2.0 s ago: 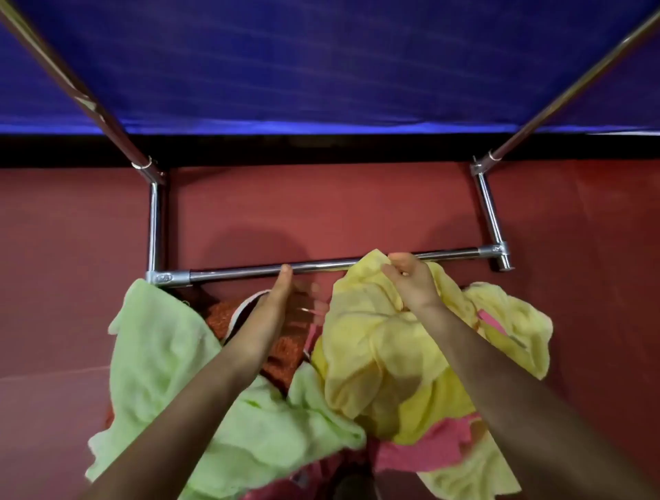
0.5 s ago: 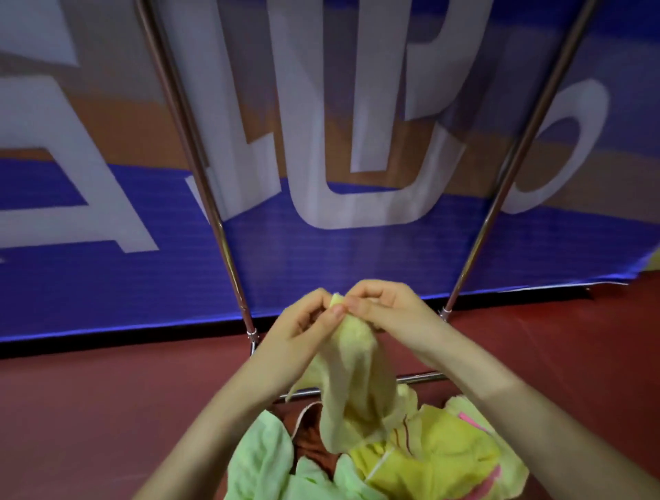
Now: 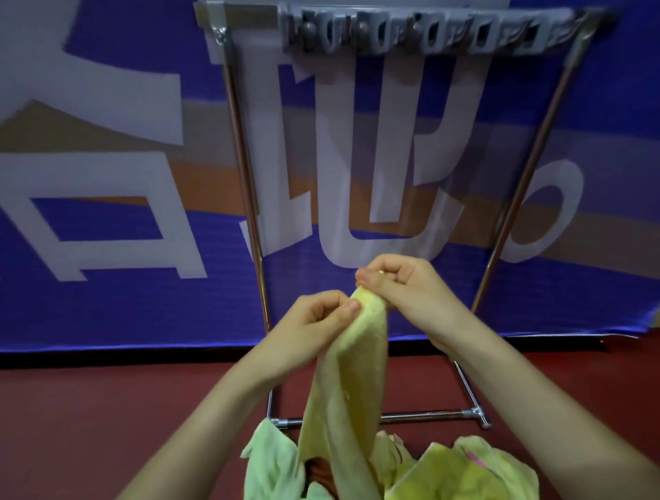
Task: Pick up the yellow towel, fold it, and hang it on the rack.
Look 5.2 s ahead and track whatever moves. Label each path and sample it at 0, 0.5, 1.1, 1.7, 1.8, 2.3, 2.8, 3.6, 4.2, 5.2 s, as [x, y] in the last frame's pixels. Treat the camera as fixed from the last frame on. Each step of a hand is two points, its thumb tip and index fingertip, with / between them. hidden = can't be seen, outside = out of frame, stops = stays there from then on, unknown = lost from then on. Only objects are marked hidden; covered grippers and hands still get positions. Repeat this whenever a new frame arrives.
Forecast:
pale yellow towel with red stripes: [349, 392] [363, 391] [377, 393] [350, 473] [352, 480] [344, 498] outside [348, 482] [394, 427] [377, 407]
left hand: [359, 296]/[357, 324] [305, 363]/[290, 386] [272, 338]/[282, 351] [332, 368]/[344, 373] [335, 371]/[348, 376] [333, 391]/[335, 374] [316, 409]/[348, 402] [320, 400]/[348, 402] [315, 338]/[324, 330] [299, 255]/[302, 270]
right hand: [351, 268]/[355, 285] [454, 238]/[453, 255] [479, 267]/[471, 272] [342, 366]/[356, 378] [335, 376]/[342, 386] [376, 354]/[323, 379] [353, 394]/[331, 390] [365, 437]/[363, 438] [418, 328]/[418, 329] [438, 240]/[441, 249]

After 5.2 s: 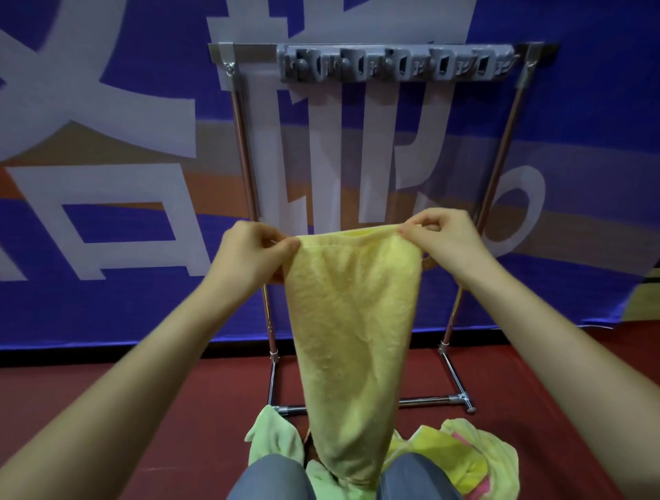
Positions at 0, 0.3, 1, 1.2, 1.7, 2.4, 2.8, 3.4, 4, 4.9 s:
pale yellow towel with red stripes: [352, 345] [362, 358] [345, 373] [355, 380] [352, 397] [347, 401] [350, 377] [339, 391] [307, 337] [368, 400]
left hand: [294, 235]/[297, 247] [298, 256]/[310, 265] [299, 269]/[309, 278] [309, 273]/[322, 282] [355, 292]/[365, 301] [335, 301]/[354, 313] [328, 261]/[344, 267] [367, 273]/[360, 276] [315, 170]/[313, 176] [356, 281]/[366, 307]
right hand: [397, 225]/[398, 230] [401, 239]/[397, 242] [399, 265]/[389, 267] [389, 269]/[389, 264] [364, 278]/[348, 290] [361, 322]/[360, 307] [363, 267]/[379, 245] [343, 308]/[337, 300] [336, 392]/[329, 384] [338, 329]/[339, 336]

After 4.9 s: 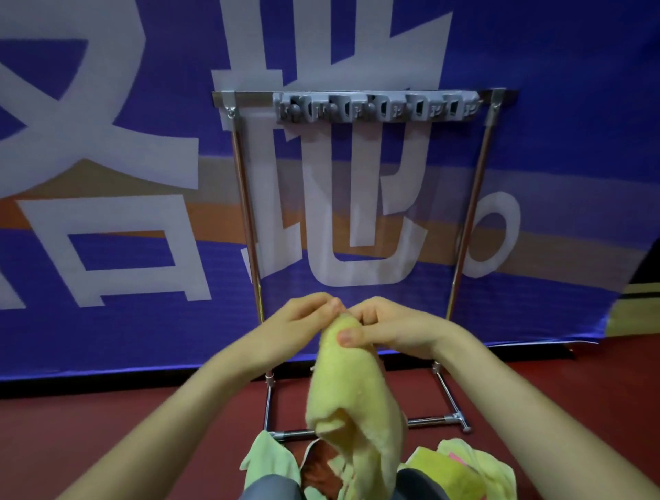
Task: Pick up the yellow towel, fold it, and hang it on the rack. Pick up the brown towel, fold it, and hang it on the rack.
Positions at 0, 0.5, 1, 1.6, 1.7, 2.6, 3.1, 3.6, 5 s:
pale yellow towel with red stripes: [356, 402] [338, 377] [369, 391] [364, 381] [371, 382] [275, 150] [273, 139] [275, 150] hidden
left hand: [344, 298]/[353, 321] [333, 273]/[331, 296] [352, 276]/[361, 304] [338, 272]/[365, 289] [347, 272]/[369, 290] [283, 119]/[307, 147] [257, 79]/[279, 102] [267, 94]/[289, 130] [305, 421]/[313, 438]
right hand: [329, 340]/[330, 346] [361, 328]/[347, 350] [351, 285]/[332, 306] [368, 276]/[342, 293] [362, 278]/[340, 294] [297, 132]/[284, 145] [283, 97]/[280, 106] [295, 105]/[289, 122] [337, 433]/[334, 438]

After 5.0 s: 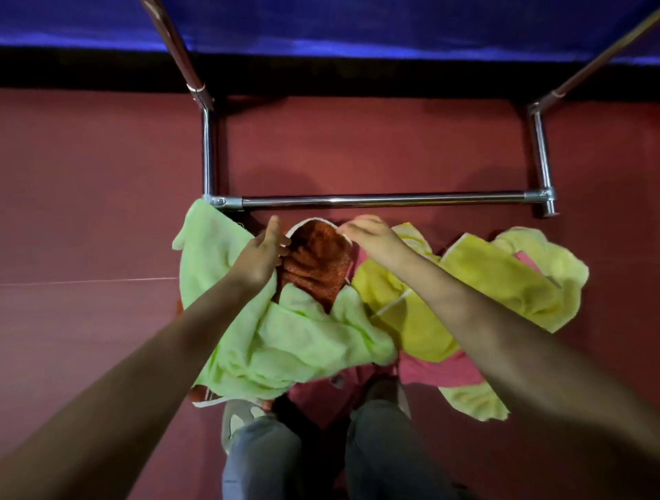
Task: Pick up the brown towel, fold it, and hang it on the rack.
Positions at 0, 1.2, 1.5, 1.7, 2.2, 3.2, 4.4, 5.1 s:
brown towel with orange trim: [315, 263] [376, 456] hidden hidden hidden hidden hidden hidden

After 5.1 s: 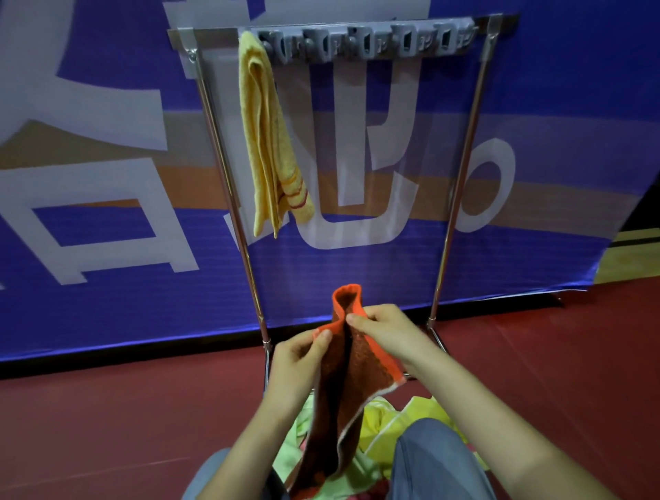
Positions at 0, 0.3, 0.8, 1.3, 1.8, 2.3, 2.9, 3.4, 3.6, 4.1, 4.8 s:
brown towel with orange trim: [345, 387] [319, 386] [328, 397] [322, 403] [317, 407] [324, 406] [318, 395] [313, 384] [314, 381] [343, 372] [346, 375]
left hand: [329, 332]/[342, 326] [286, 316]/[302, 317] [324, 332]/[339, 328] [313, 337]/[329, 336] [307, 346]/[323, 341] [315, 346]/[332, 351] [307, 333]/[314, 335] [293, 299]/[298, 304] [283, 303]/[287, 315] [283, 298]/[285, 306] [276, 257]/[280, 266]
right hand: [343, 315]/[345, 327] [350, 338]/[343, 332] [330, 319]/[333, 313] [320, 326]/[315, 316] [314, 337]/[308, 323] [325, 336]/[329, 338] [334, 312]/[340, 318] [349, 322]/[355, 322] [361, 331]/[374, 328] [385, 268]/[393, 262] [394, 236]/[403, 235]

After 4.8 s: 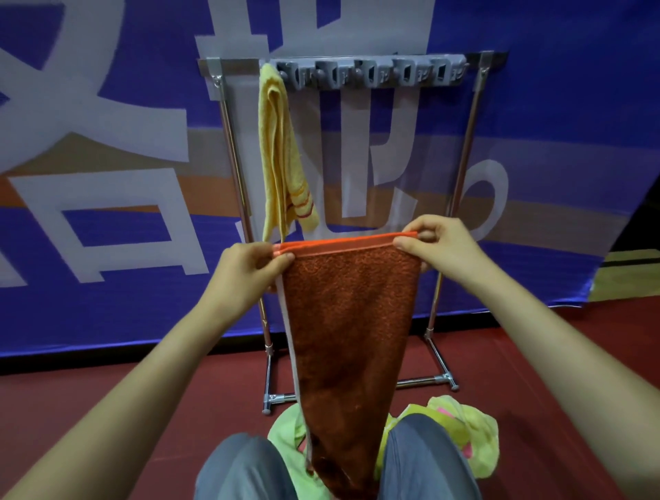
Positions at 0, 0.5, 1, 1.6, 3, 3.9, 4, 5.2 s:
brown towel with orange trim: [346, 356] [349, 372] [335, 374] [329, 395] [335, 329] [309, 331] [302, 329] [317, 368]
left hand: [290, 253]/[294, 262] [306, 276]/[292, 302] [284, 282]/[274, 316] [322, 292]/[330, 305] [309, 229]/[310, 224] [314, 202]/[309, 210] [296, 194]/[294, 202] [353, 277]/[334, 311]
right hand: [391, 240]/[398, 239] [374, 269]/[384, 272] [372, 270]/[378, 272] [333, 279]/[323, 288] [333, 236]/[330, 229] [325, 343]/[315, 332] [326, 366]/[315, 356] [333, 315]/[318, 332]

